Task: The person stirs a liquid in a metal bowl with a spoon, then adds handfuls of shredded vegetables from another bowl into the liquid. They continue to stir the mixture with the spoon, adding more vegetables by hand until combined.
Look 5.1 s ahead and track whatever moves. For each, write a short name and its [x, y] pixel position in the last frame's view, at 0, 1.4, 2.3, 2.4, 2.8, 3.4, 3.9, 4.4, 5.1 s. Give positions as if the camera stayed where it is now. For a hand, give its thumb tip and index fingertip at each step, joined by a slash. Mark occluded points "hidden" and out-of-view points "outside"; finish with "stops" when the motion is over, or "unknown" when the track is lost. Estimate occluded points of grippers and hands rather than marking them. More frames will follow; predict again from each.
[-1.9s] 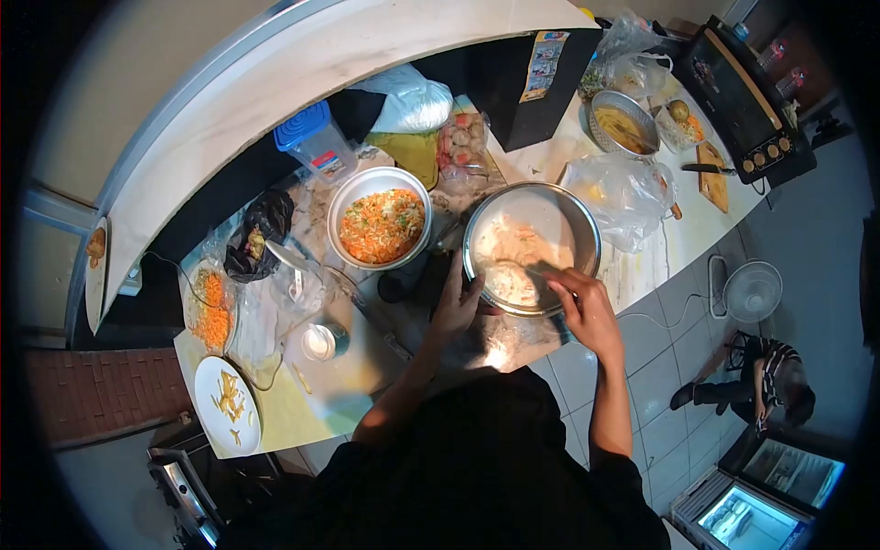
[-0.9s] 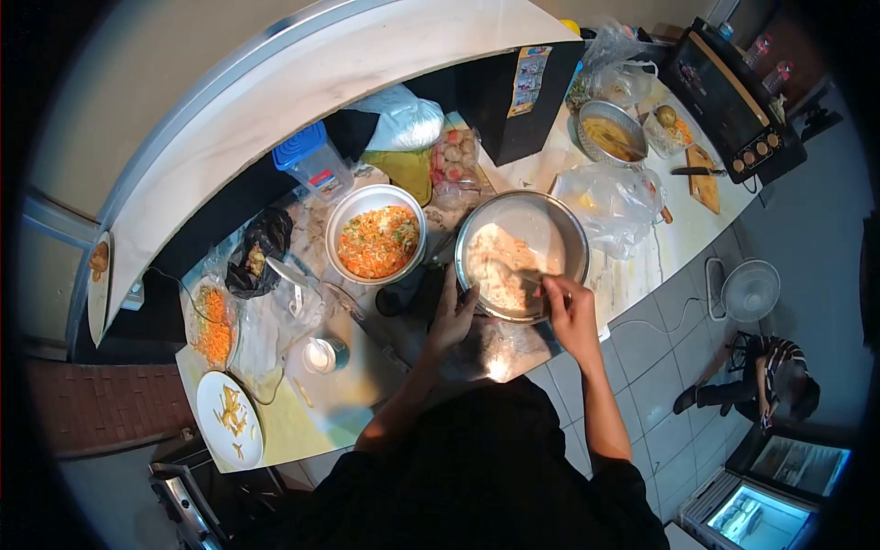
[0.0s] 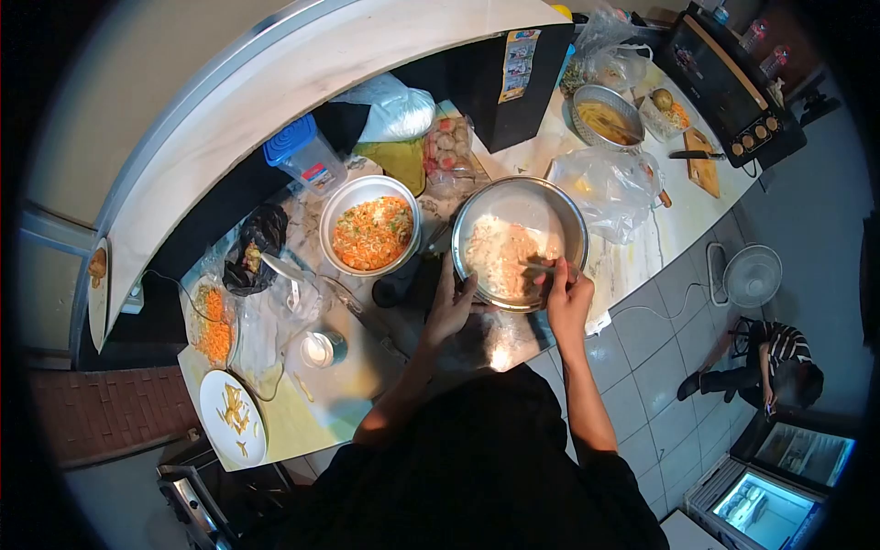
metal spoon with dark handle: [542, 267] [557, 256] stops
left hand: [476, 272]/[451, 239] [455, 256]/[434, 230] [469, 297]/[471, 291] [457, 296]/[459, 294] [447, 312]/[448, 312] [400, 289]/[402, 282] [380, 271]/[376, 262] [379, 277]/[373, 269] [371, 287]/[365, 276]
right hand: [561, 254]/[545, 263] [588, 251]/[579, 256] [538, 241]/[462, 227] [514, 247]/[442, 240] [473, 270]/[417, 260] [437, 290]/[427, 284] [417, 269]/[419, 270] [392, 239]/[373, 225] [398, 250]/[373, 242]

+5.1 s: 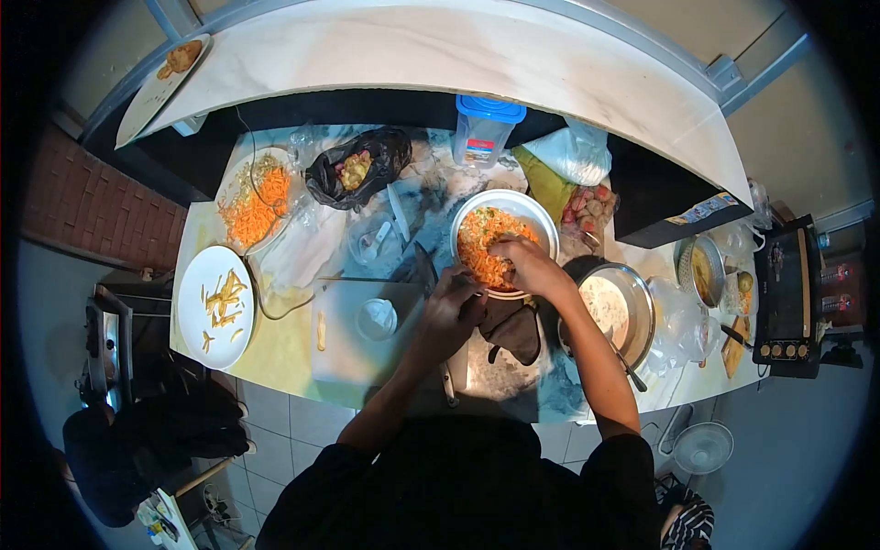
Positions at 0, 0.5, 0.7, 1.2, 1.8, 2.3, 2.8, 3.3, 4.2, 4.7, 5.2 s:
handful of shredded vegetables: hidden hidden hidden hidden hidden [516, 238] [524, 224] [521, 232] [516, 227] [516, 220] [566, 232]
left hand: [482, 295]/[482, 282] [482, 287]/[485, 271] [479, 284]/[483, 268] [481, 286]/[485, 267] [478, 284]/[481, 265] [484, 284]/[488, 266] [490, 288]/[494, 268] [497, 290]/[501, 270] [500, 291]/[505, 271] [510, 295]/[514, 276] [512, 299]/[518, 281]
right hand: [511, 272]/[495, 250] [512, 254]/[501, 237] [523, 246]/[514, 229] [522, 257]/[514, 233] [511, 271]/[497, 244] [518, 240]/[513, 223] [519, 228]/[517, 219] [526, 219]/[524, 212] [515, 225]/[513, 218] [524, 231]/[514, 210] [570, 220]/[565, 226]

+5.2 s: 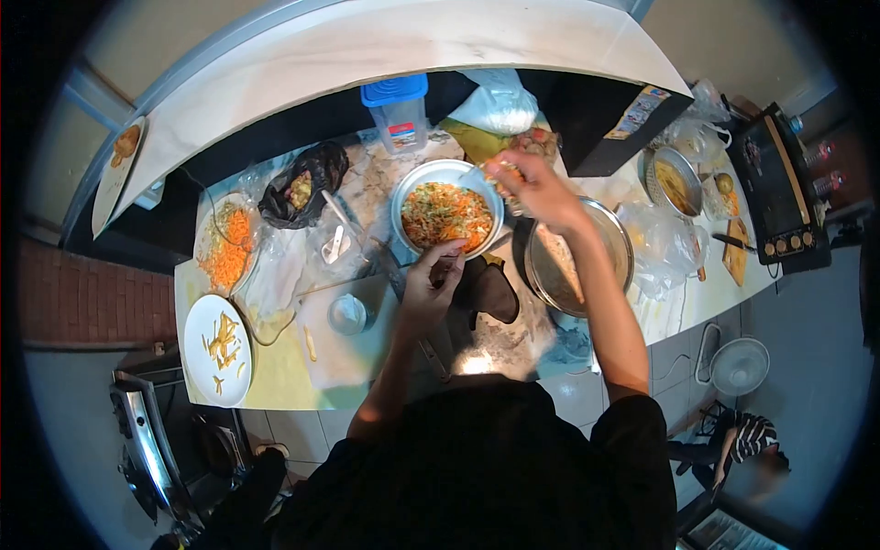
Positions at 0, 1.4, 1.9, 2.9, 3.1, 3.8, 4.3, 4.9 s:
metal spoon with dark handle: [609, 294] [609, 294] [609, 294] [609, 294] [609, 294] [609, 294] [605, 289] [634, 264]
handful of shredded vegetables: [506, 181] [571, 263] stops
left hand: [462, 259]/[463, 240] [535, 279]/[542, 258] [546, 285]/[551, 267] [553, 278]/[559, 260] [553, 278]/[560, 254] stops
right hand: [487, 165]/[490, 173] [623, 245]/[622, 229] [628, 266]/[634, 259] [655, 304]/[661, 280] [671, 317]/[671, 319] [680, 318]/[690, 286] [610, 304]/[614, 325] [635, 261]/[640, 266]

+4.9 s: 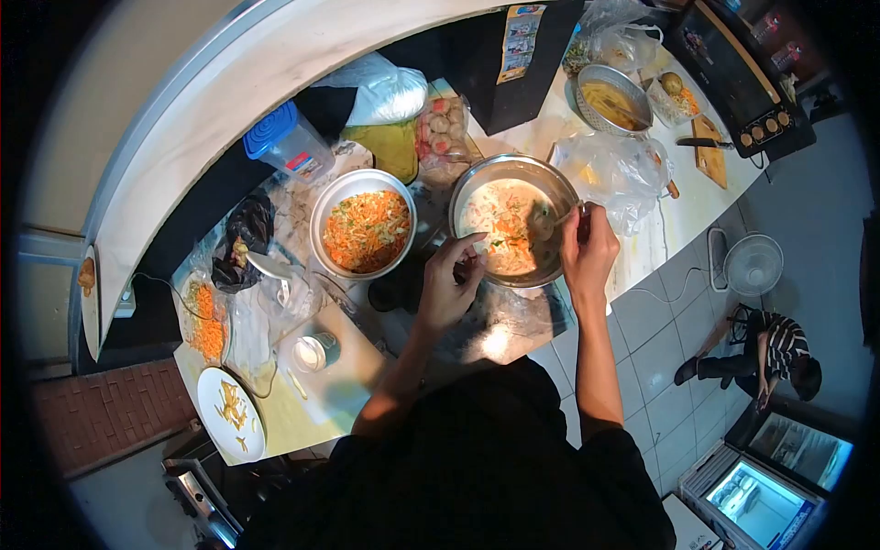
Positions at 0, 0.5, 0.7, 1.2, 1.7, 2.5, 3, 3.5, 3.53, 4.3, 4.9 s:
metal spoon with dark handle: [564, 217] [572, 217] [572, 215] [567, 212] [557, 209] [540, 204] [535, 200] [538, 199] [536, 199] [512, 216] [526, 227]
left hand: [484, 253]/[485, 230] [485, 256]/[485, 231] [486, 257]/[486, 232] [488, 256]/[486, 233] [487, 256]/[485, 233] [485, 256]/[485, 233] [487, 255]/[486, 232] [487, 258]/[487, 234] [487, 257]/[487, 234] [492, 264]/[486, 233] [489, 263]/[444, 225]
right hand: [573, 209]/[580, 213] [599, 205]/[597, 208] [599, 214]/[595, 213] [606, 214]/[597, 216] [591, 210]/[584, 210] [568, 197]/[560, 201] [583, 194]/[571, 197] [575, 194]/[564, 198] [573, 194]/[562, 197] [542, 210]/[534, 214] [558, 224]/[552, 221]

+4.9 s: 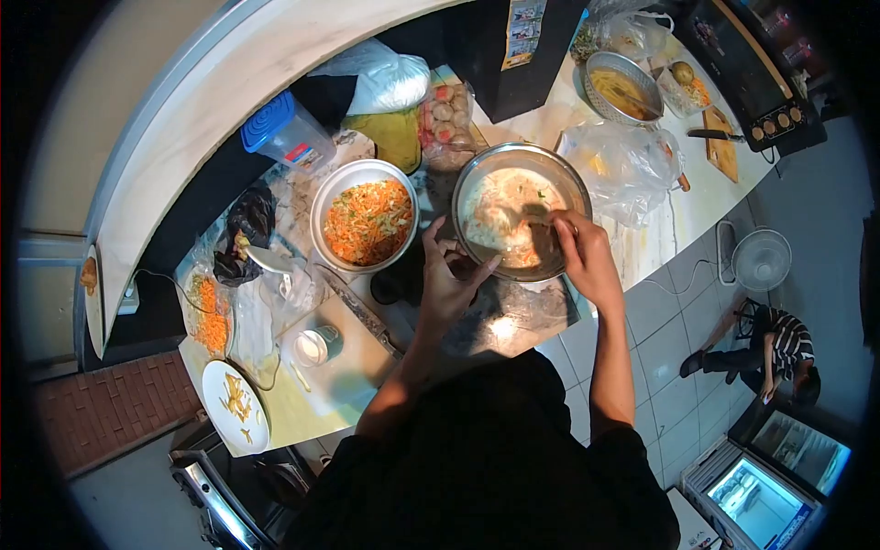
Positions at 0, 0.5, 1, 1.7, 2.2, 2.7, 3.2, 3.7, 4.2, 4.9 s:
metal spoon with dark handle: [532, 220] [560, 206] [562, 207] [519, 208] [521, 196] [549, 194] [575, 208] [572, 239] [538, 250] [573, 225]
right hand: [565, 217]/[559, 213] [584, 202]/[580, 203] [580, 197]/[575, 197] [541, 216]/[537, 217] [540, 204]/[535, 197] [568, 198]/[563, 194] [591, 205]/[587, 200] [591, 242]/[584, 237] [571, 244]/[564, 241] [597, 220]/[593, 222]

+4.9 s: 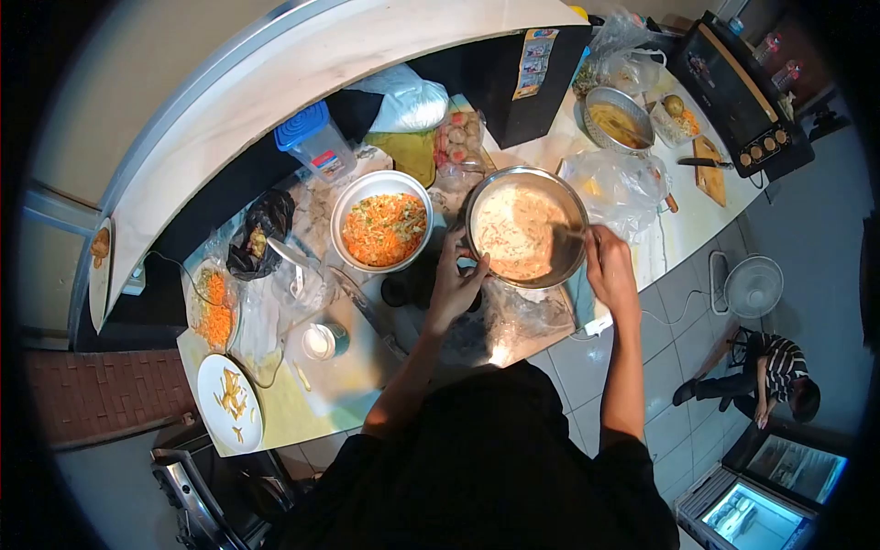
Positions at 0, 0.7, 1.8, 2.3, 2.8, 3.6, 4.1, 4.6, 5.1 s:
metal spoon with dark handle: [571, 234] [566, 242] [530, 243] [540, 273] [562, 249] [560, 248] [552, 229] [581, 247] [565, 271]
right hand: [591, 229]/[588, 232] [583, 238]/[581, 234] [551, 251]/[547, 247] [555, 277]/[554, 271] [586, 248]/[582, 248] [598, 249]/[588, 251] [574, 227]/[569, 230] [610, 259]/[604, 254] [594, 264]/[584, 273]

